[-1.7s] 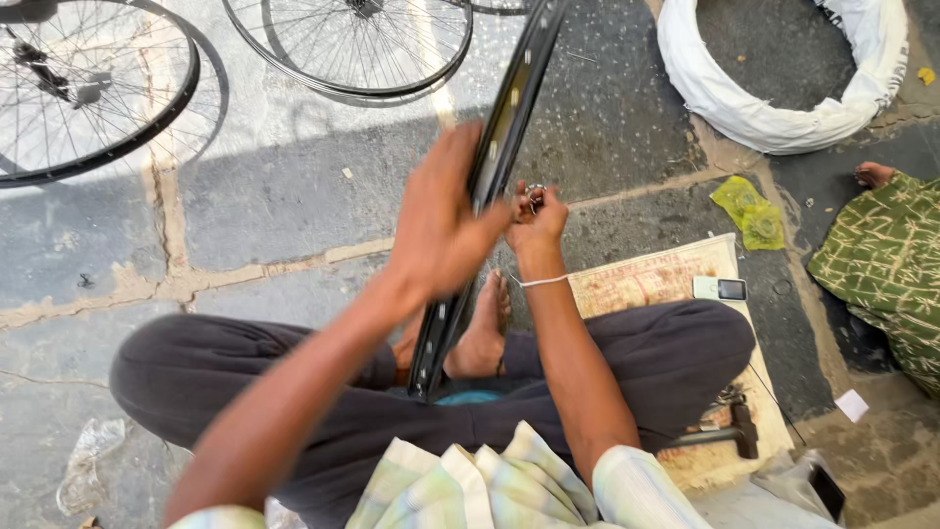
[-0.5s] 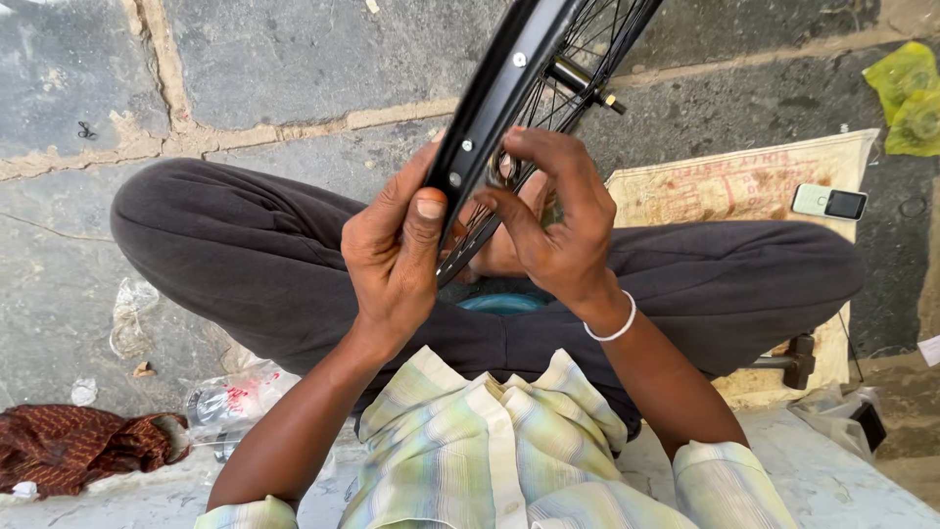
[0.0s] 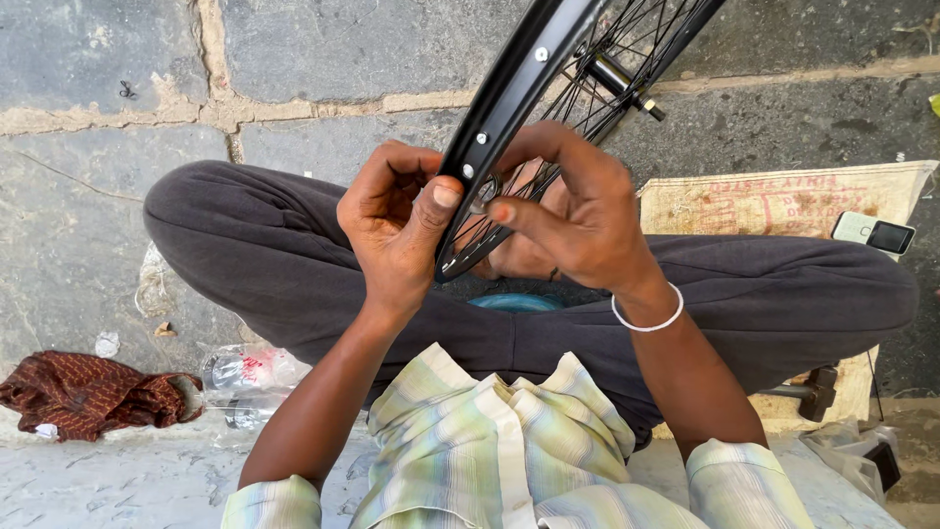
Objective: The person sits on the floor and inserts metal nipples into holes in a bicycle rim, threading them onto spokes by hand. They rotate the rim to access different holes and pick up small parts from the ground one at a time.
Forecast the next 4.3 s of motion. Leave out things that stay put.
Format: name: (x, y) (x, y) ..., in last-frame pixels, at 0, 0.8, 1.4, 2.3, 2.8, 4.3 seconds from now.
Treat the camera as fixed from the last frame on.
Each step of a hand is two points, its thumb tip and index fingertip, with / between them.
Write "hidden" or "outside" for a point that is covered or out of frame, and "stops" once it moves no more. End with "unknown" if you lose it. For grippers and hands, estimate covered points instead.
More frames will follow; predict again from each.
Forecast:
black spoked bicycle wheel: (595, 71) (605, 73) (585, 76) (571, 90) (546, 106) (539, 82)
round metal spoke wrench: (483, 193) (473, 166) (480, 168) (497, 182) (526, 181) (560, 144)
left hand: (448, 189)/(440, 169) (427, 169)/(434, 156) (438, 165)/(447, 156) (458, 173)/(458, 151) (476, 187)/(478, 167) (482, 123)/(462, 165)
right hand: (479, 209)/(488, 168) (464, 209)/(478, 153) (457, 163)/(465, 131) (469, 188)/(481, 122) (510, 224)/(535, 154) (538, 178)/(572, 138)

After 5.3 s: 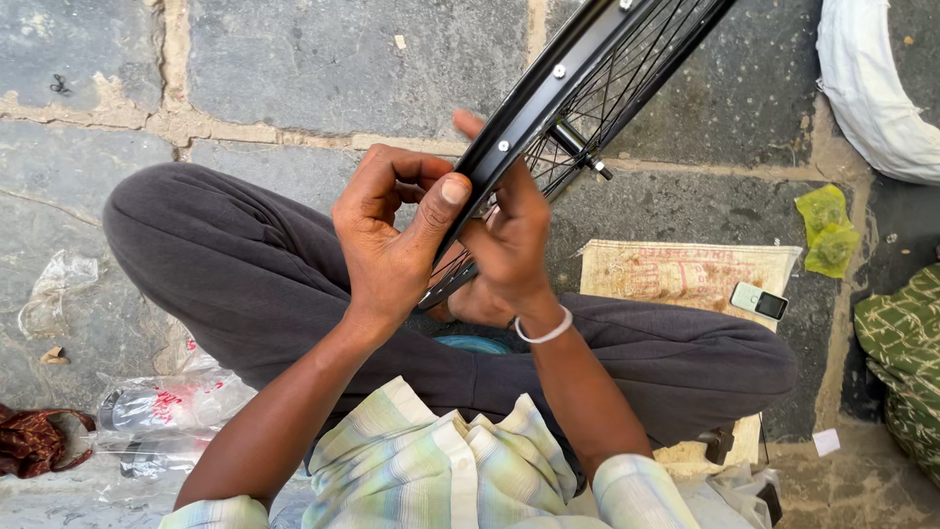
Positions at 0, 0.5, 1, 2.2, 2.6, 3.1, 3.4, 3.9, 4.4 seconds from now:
round metal spoke wrench: (489, 210) (495, 189) hidden hidden hidden (568, 157) (494, 198) (502, 206) (504, 207)
left hand: (457, 184)/(445, 167) (459, 178)/(454, 160) (468, 167)/(450, 175) (452, 203)/(462, 151) (492, 187)/(479, 159) (504, 131)/(476, 178) (459, 189)/(443, 207) (479, 191)/(469, 181) (481, 189)/(475, 180)
right hand: (466, 211)/(473, 162) (472, 187)/(487, 162) (460, 196)/(465, 148) (519, 220)/(521, 173) (488, 205)/(503, 150) (557, 179)/(580, 150) (517, 215)/(501, 192) (483, 213)/(507, 155) (477, 205)/(503, 142)

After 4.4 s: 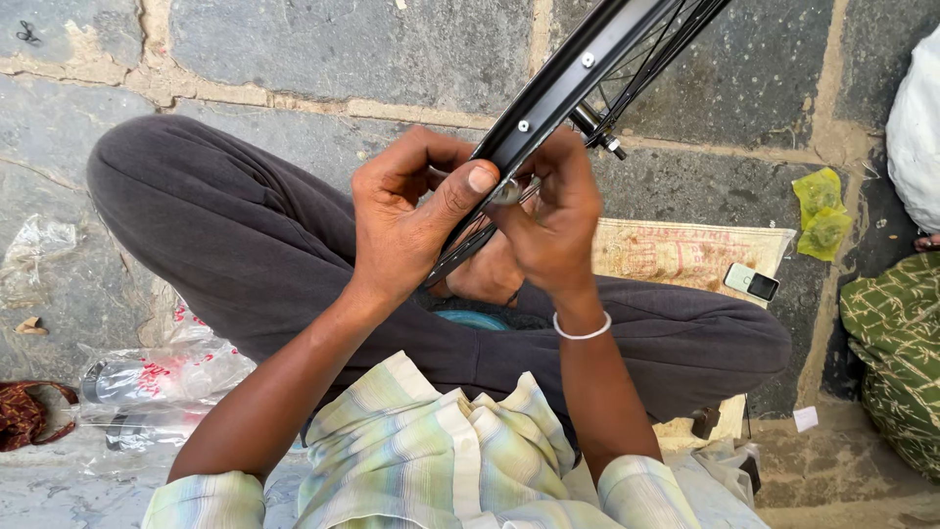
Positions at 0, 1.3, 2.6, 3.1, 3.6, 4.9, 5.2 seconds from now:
black spoked bicycle wheel: (582, 116) (568, 126) (623, 115) (618, 94) (597, 96) (575, 110) (579, 109)
round metal spoke wrench: (505, 193) (545, 203) (595, 161) (492, 188) (481, 186) hidden hidden
left hand: (486, 173)/(477, 164) (482, 207)/(493, 159) (552, 154)/(518, 185) (470, 175)/(442, 186) (458, 166)/(437, 143) (490, 165)/(464, 142) (488, 168)/(469, 139)
right hand: (477, 189)/(506, 124) (554, 222)/(553, 187) (572, 184)/(592, 154) (478, 197)/(492, 133) (471, 187)/(482, 145) (503, 202)/(502, 161) (499, 200)/(505, 157)

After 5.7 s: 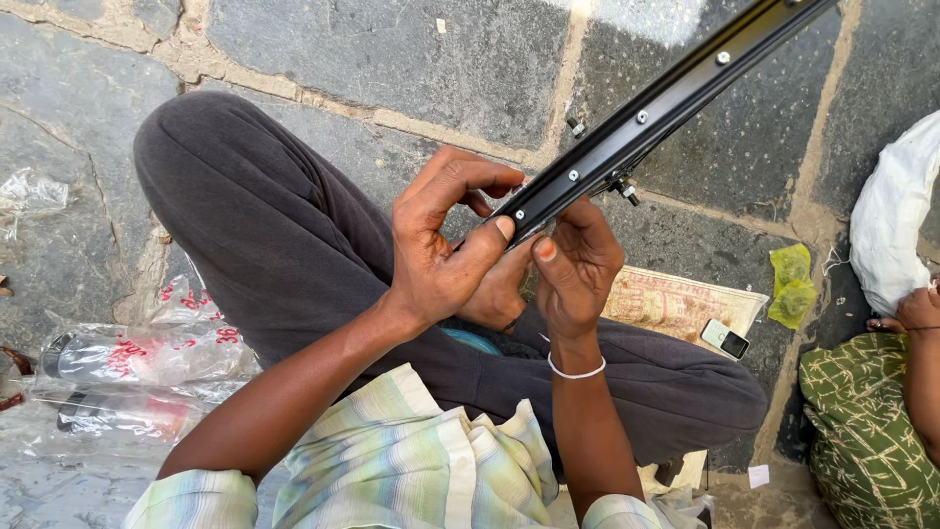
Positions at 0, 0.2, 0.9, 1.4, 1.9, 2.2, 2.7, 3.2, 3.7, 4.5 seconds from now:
round metal spoke wrench: hidden hidden hidden hidden (517, 205) (516, 209) (514, 215) (499, 230) (492, 216) (504, 203)
left hand: (500, 221)/(514, 178) (529, 217)/(522, 179) (510, 232)/(518, 191) (509, 221)/(527, 180) (497, 203)/(490, 158) (477, 207)/(460, 198) (487, 207)/(471, 190) (174, 213)/(160, 197) (27, 22)/(62, 29) (462, 198)/(469, 157)
right hand: (545, 246)/(555, 202) (530, 221)/(558, 183) (516, 222)/(549, 170) (542, 243)/(557, 212) (508, 218)/(511, 180) (502, 226)/(490, 181) (504, 222)/(515, 195) (482, 242)/(500, 215) (483, 232)/(498, 210) (516, 220)/(501, 187)

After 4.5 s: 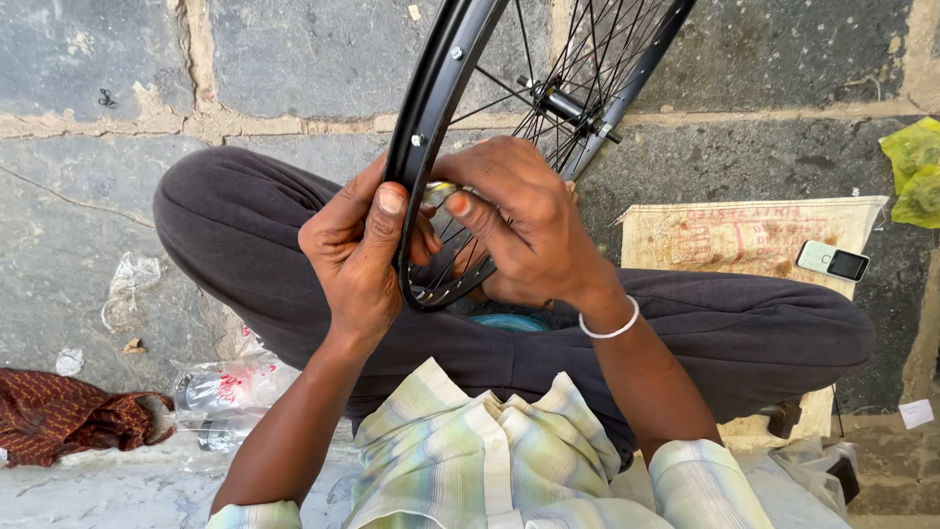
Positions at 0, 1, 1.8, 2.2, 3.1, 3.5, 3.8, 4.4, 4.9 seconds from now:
black spoked bicycle wheel: (560, 104) (563, 111) (545, 122) (544, 117) (527, 126) (533, 137) (538, 112) (566, 113) (579, 113)
round metal spoke wrench: (442, 190) (449, 202) (471, 201) (477, 197) hidden hidden hidden hidden hidden
thin metal tool: hidden hidden hidden hidden hidden (456, 293) (463, 257) hidden hidden
left hand: (392, 198)/(402, 152) (413, 196)/(404, 149) (430, 197)/(432, 177) (434, 198)/(437, 177) (473, 214)/(476, 220) (476, 215)/(470, 190) (475, 214)/(460, 166) (493, 222)/(484, 175) (454, 221)/(457, 161)
right hand: (453, 206)/(440, 173) (449, 233)/(459, 182) (458, 221)/(472, 159) (455, 212)/(466, 142) (529, 187)/(554, 156) (524, 203)/(527, 181) (491, 219)/(494, 182) (514, 256)/(518, 244) (523, 244)/(528, 240)

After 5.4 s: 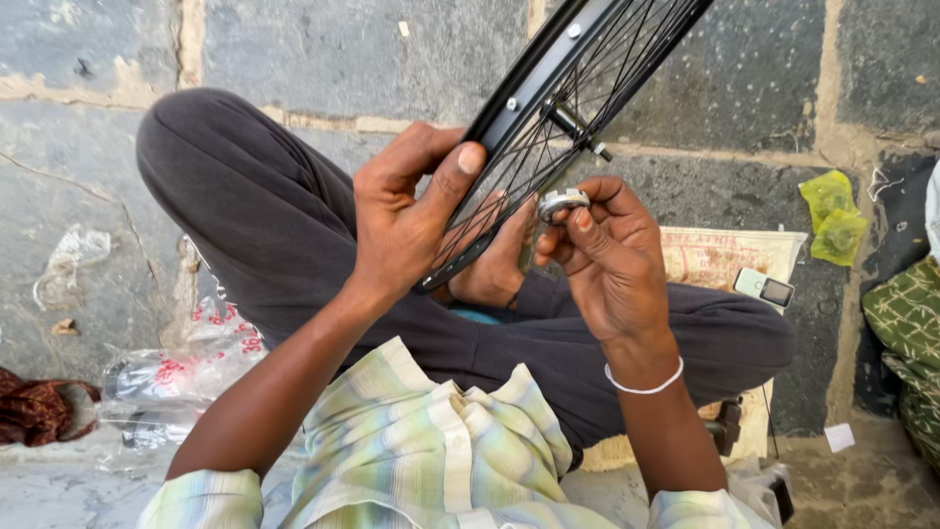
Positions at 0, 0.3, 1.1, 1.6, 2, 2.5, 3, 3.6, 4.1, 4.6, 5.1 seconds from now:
black spoked bicycle wheel: (564, 121) (575, 119) (583, 121) (583, 119) (582, 119) (586, 129) (615, 115) (618, 113) (626, 124) (617, 125) (610, 123)
round metal spoke wrench: (562, 203) (536, 179) (528, 159) (511, 174) (501, 177) (537, 188) (514, 181) (487, 172) (496, 184) (506, 196) (507, 204)
left hand: (475, 153)/(483, 139) (474, 161)/(483, 142) (484, 170)/(496, 151) (474, 170)/(485, 140) (476, 166)/(475, 126) (490, 177)/(477, 201) (525, 168)/(496, 194) (459, 168)/(457, 166) (465, 184)/(460, 155) (475, 181)/(467, 156) (492, 184)/(487, 151)
right hand: (582, 217)/(578, 200) (557, 190)/(553, 168) (551, 172)/(542, 140) (500, 189)/(521, 157) (500, 187)/(510, 150) (513, 187)/(541, 148) (533, 171)/(556, 140) (479, 187)/(496, 162) (482, 216)/(505, 170) (481, 191)/(508, 166) (496, 201)/(513, 169)

